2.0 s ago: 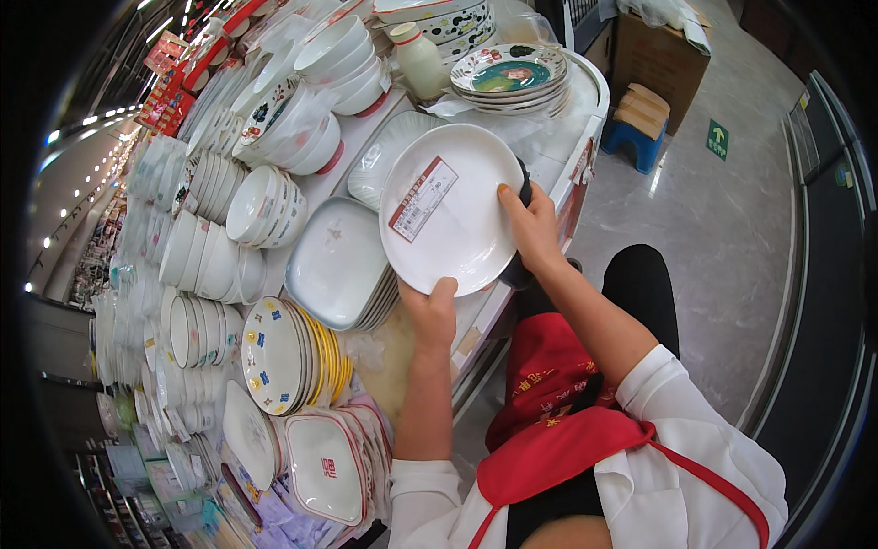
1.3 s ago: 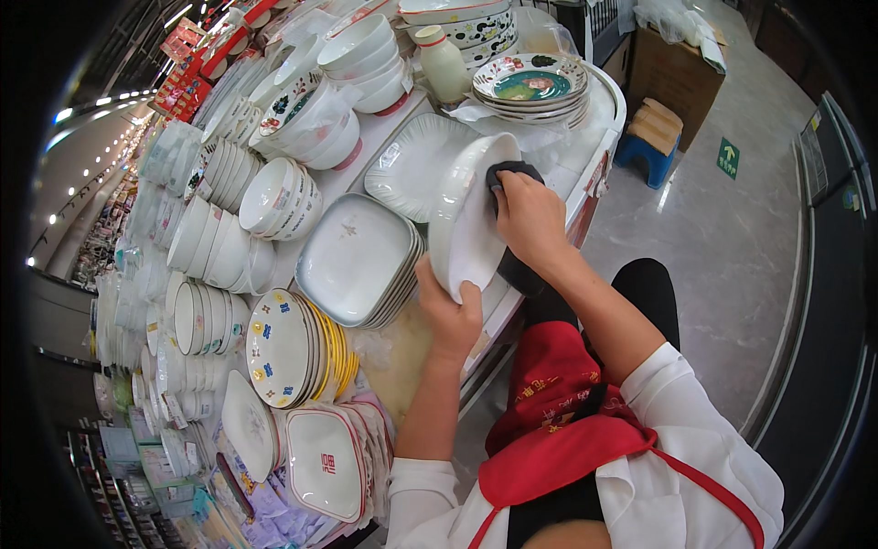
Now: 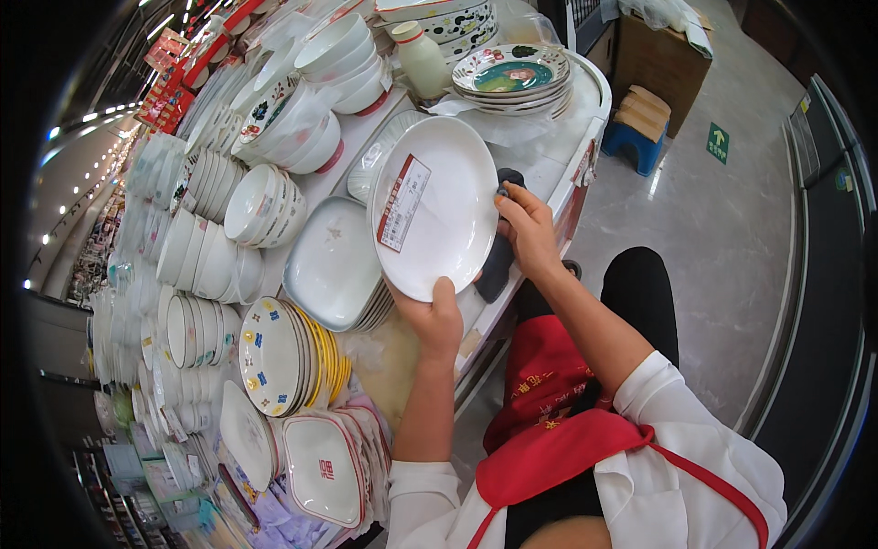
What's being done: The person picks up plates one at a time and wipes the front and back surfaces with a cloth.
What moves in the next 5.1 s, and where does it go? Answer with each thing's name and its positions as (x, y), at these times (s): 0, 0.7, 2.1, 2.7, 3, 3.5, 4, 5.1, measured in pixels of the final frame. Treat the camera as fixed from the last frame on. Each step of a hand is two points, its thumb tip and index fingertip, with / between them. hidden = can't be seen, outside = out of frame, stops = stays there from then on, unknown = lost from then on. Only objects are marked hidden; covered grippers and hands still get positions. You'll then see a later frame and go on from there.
white round plate with price label: (434, 209) (444, 211) (444, 212) (455, 213) (466, 214) (450, 212) stops
dark gray cloth: (502, 233) (504, 249) (504, 259) (500, 276) (498, 281) (498, 279) (497, 279) (500, 288)
left hand: (442, 284)/(394, 245) (445, 284)/(411, 248) (444, 285)/(410, 248) (450, 284)/(415, 249) (459, 285)/(423, 248) (448, 283)/(414, 247) stops

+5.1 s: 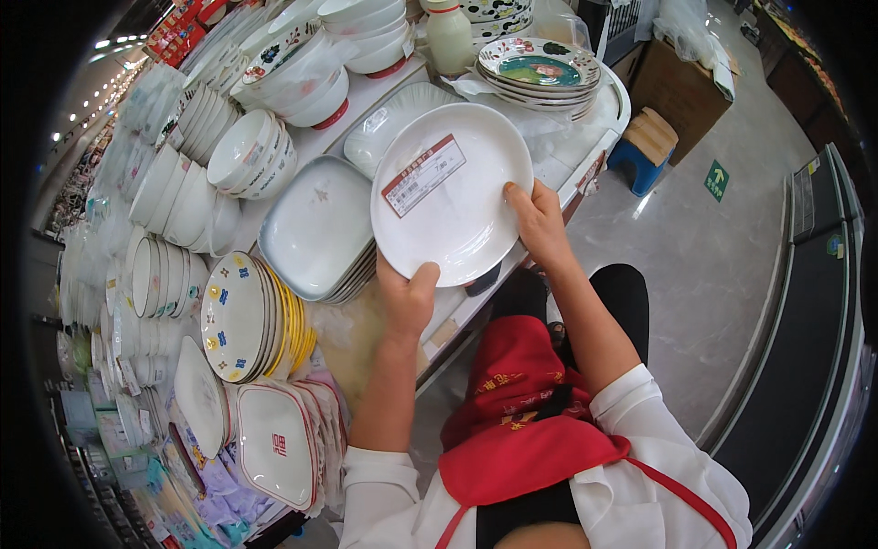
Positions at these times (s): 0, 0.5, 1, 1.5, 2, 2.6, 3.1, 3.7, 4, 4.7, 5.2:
white round plate with price label: (453, 194) (455, 194) (457, 194) (428, 184) (462, 194) (444, 189) (485, 208) (457, 190) (450, 190) (397, 180) (408, 179)
dark gray cloth: (484, 280) (486, 281) (485, 280) (516, 224) (502, 195) (474, 228) (546, 227) (537, 211) (532, 241) (503, 234) (493, 262)
left hand: (428, 267)/(409, 217) (429, 267)/(411, 215) (429, 267)/(411, 214) (419, 260)/(398, 209) (434, 268)/(410, 215) (428, 266)/(399, 211) (454, 277)/(450, 214) (422, 242)/(414, 201) (398, 232)/(401, 199) (347, 237)/(373, 198) (380, 242)/(404, 201)
right hand: (510, 190)/(500, 191) (512, 190)/(501, 194) (513, 193)/(502, 194) (541, 204)/(543, 197) (512, 178)/(513, 167) (482, 229)/(484, 227) (459, 180)/(473, 191) (506, 242)/(505, 237) (463, 264)/(459, 257) (528, 193)/(526, 193) (492, 201)/(488, 191)

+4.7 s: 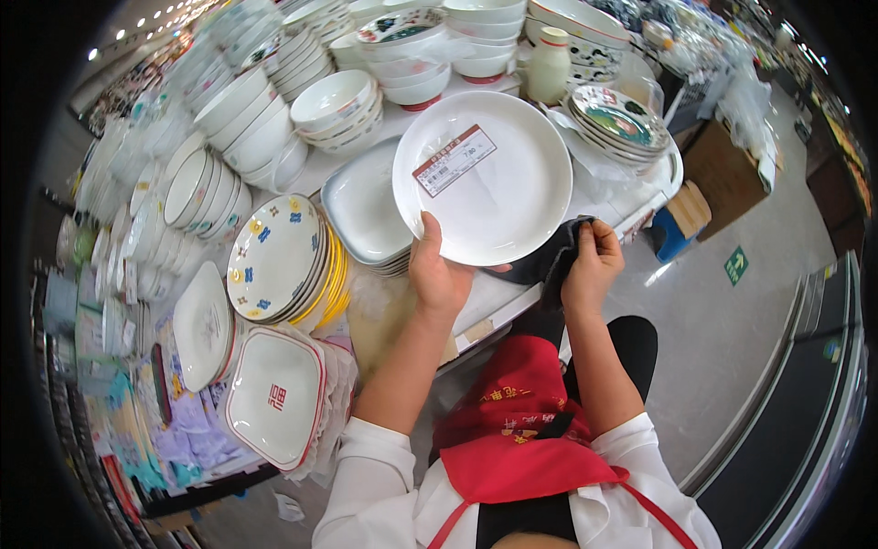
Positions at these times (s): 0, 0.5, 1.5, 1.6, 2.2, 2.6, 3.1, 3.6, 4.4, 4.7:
white round plate with price label: (481, 178) (500, 179) (567, 230) (571, 229) (565, 189) (536, 193) (495, 251) (458, 302) (177, 332) (189, 317)
dark gray cloth: (551, 257) (540, 279) hidden hidden (538, 275) (525, 277) (535, 258) (547, 237) (513, 253) (519, 255)
left hand: (423, 213)/(451, 188) (453, 228)/(480, 199) (527, 266)/(542, 243) (528, 265)/(543, 243) (521, 226)/(527, 209) (502, 230)/(505, 217) (469, 300)/(484, 288) (436, 349)/(451, 340) (168, 374)/(182, 364) (176, 348)/(185, 340)
right hand: (583, 226)/(581, 226) (550, 224)/(549, 215) (609, 158)/(577, 138) (605, 162)/(572, 142) (560, 224)/(544, 215) (563, 222)/(545, 210) (554, 232)/(534, 219) (541, 220)/(516, 221) stops

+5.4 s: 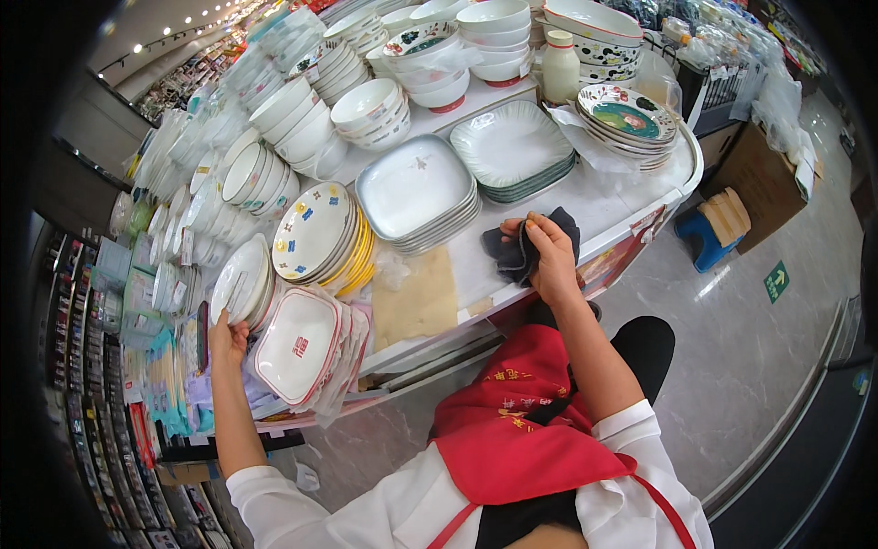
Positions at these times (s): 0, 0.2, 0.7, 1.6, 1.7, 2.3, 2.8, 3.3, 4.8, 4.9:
stack of red-rimmed square plates: (300, 346) (300, 346) (300, 346) (303, 344) (306, 345) (319, 348) (323, 340) (393, 183) (398, 167) (398, 167)
left hand: (225, 307)/(235, 315) (231, 312)/(235, 323) (234, 313)/(238, 324) (256, 351)/(276, 338) (260, 343)/(282, 332) (290, 376)/(300, 362) (288, 394)/(298, 367) (356, 239)/(351, 216) (380, 277)/(369, 262) (403, 302)/(389, 283)
right hand: (530, 222)/(518, 213) (529, 221)/(517, 213) (537, 222)/(525, 214) (474, 239)/(487, 218) (405, 298)/(415, 276) (358, 335)/(368, 316) (377, 325)/(381, 292) (445, 134)/(437, 141) (506, 148)/(515, 142) (525, 185)/(529, 175)

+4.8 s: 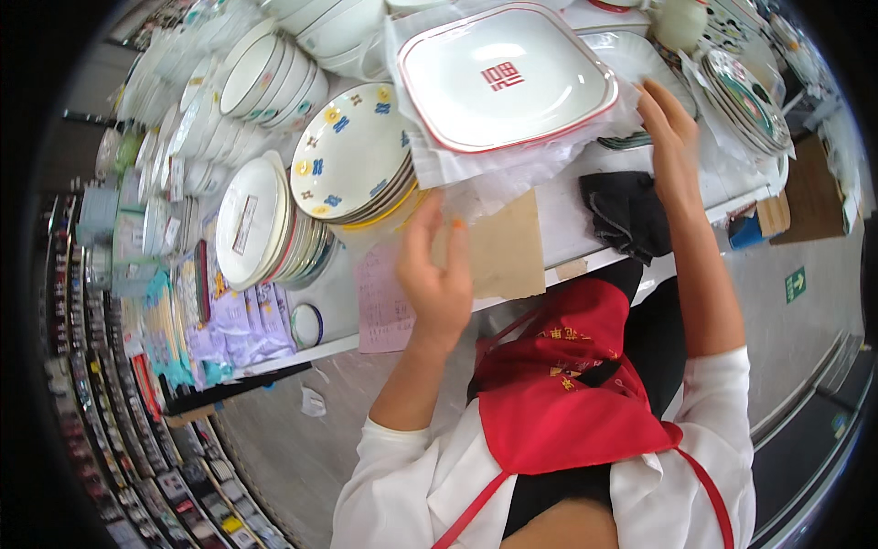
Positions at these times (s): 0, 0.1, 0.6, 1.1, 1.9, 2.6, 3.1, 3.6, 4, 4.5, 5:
dark gray cloth: (626, 214) (626, 214) (621, 198) (758, 243) (720, 296) (684, 285) (677, 294) (667, 292) (661, 299) stops
green-rimmed square plate: (634, 75) (634, 75) (634, 75) (634, 75) (635, 78) (667, 98) (666, 210) (676, 203) (676, 210) (688, 218) (685, 228)
left hand: (459, 224)/(440, 198) (477, 253)/(460, 226) (506, 238)/(491, 223) (495, 238)/(481, 220) (628, 136)/(626, 126) (652, 156)/(651, 156) (640, 262)/(646, 256) (203, 241)/(176, 248) (216, 279)/(192, 279) (217, 275)/(198, 273) (215, 284)/(197, 283)
right hand: (642, 92)/(640, 84) (651, 141)/(650, 127) (624, 202)/(638, 188) (820, 256)/(813, 232) (755, 293)/(749, 276) (725, 266)/(716, 248) (709, 229)/(691, 209) (722, 257)/(707, 228) (724, 264)/(713, 234) (726, 276)/(711, 245) (718, 280)/(711, 251)

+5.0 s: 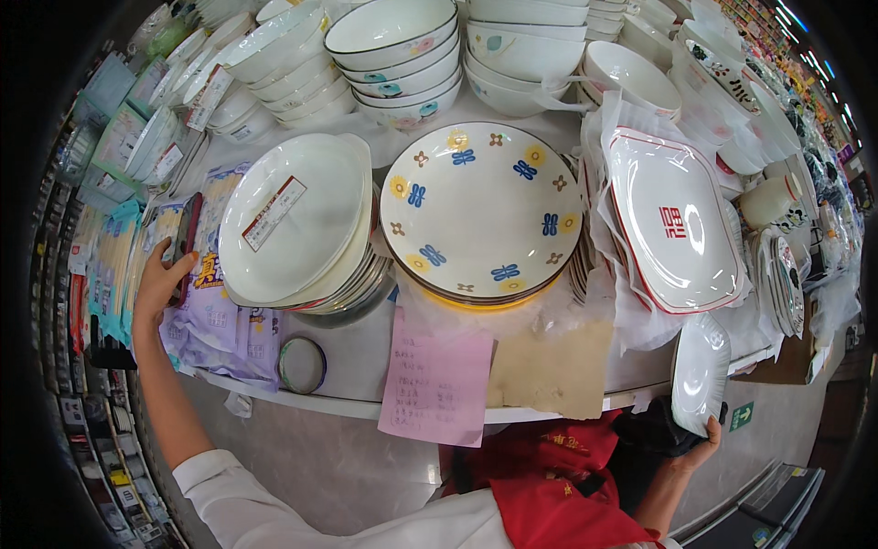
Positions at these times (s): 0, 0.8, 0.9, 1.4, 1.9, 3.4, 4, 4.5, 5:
dark gray cloth: (658, 428) (655, 429) (651, 431) (653, 437) (672, 458) (709, 417) (727, 422) (658, 450) (740, 487)
green-rimmed square plate: (701, 373) (689, 363) (689, 365) (679, 375) (689, 398) (717, 412) (708, 444) (721, 423) (724, 412)
phone in dark red case: (184, 248) (208, 218) (300, 224) (669, 233) (689, 242) (654, 229) stops
left hand: (193, 256)/(170, 240) (184, 254)/(205, 203) (275, 283)/(298, 189) (651, 291)/(652, 176) (699, 285)/(722, 214) (666, 428)/(691, 409) (668, 437)/(694, 425) (670, 420)/(695, 408) (682, 415)/(704, 394)
right hand: (710, 418)/(708, 392) (699, 413)/(697, 388) (697, 415)/(696, 390) (691, 419)/(686, 392) (695, 442)/(694, 408) (705, 418)/(719, 406) (721, 434)/(735, 418) (647, 474)/(656, 458) (739, 495)/(754, 493)

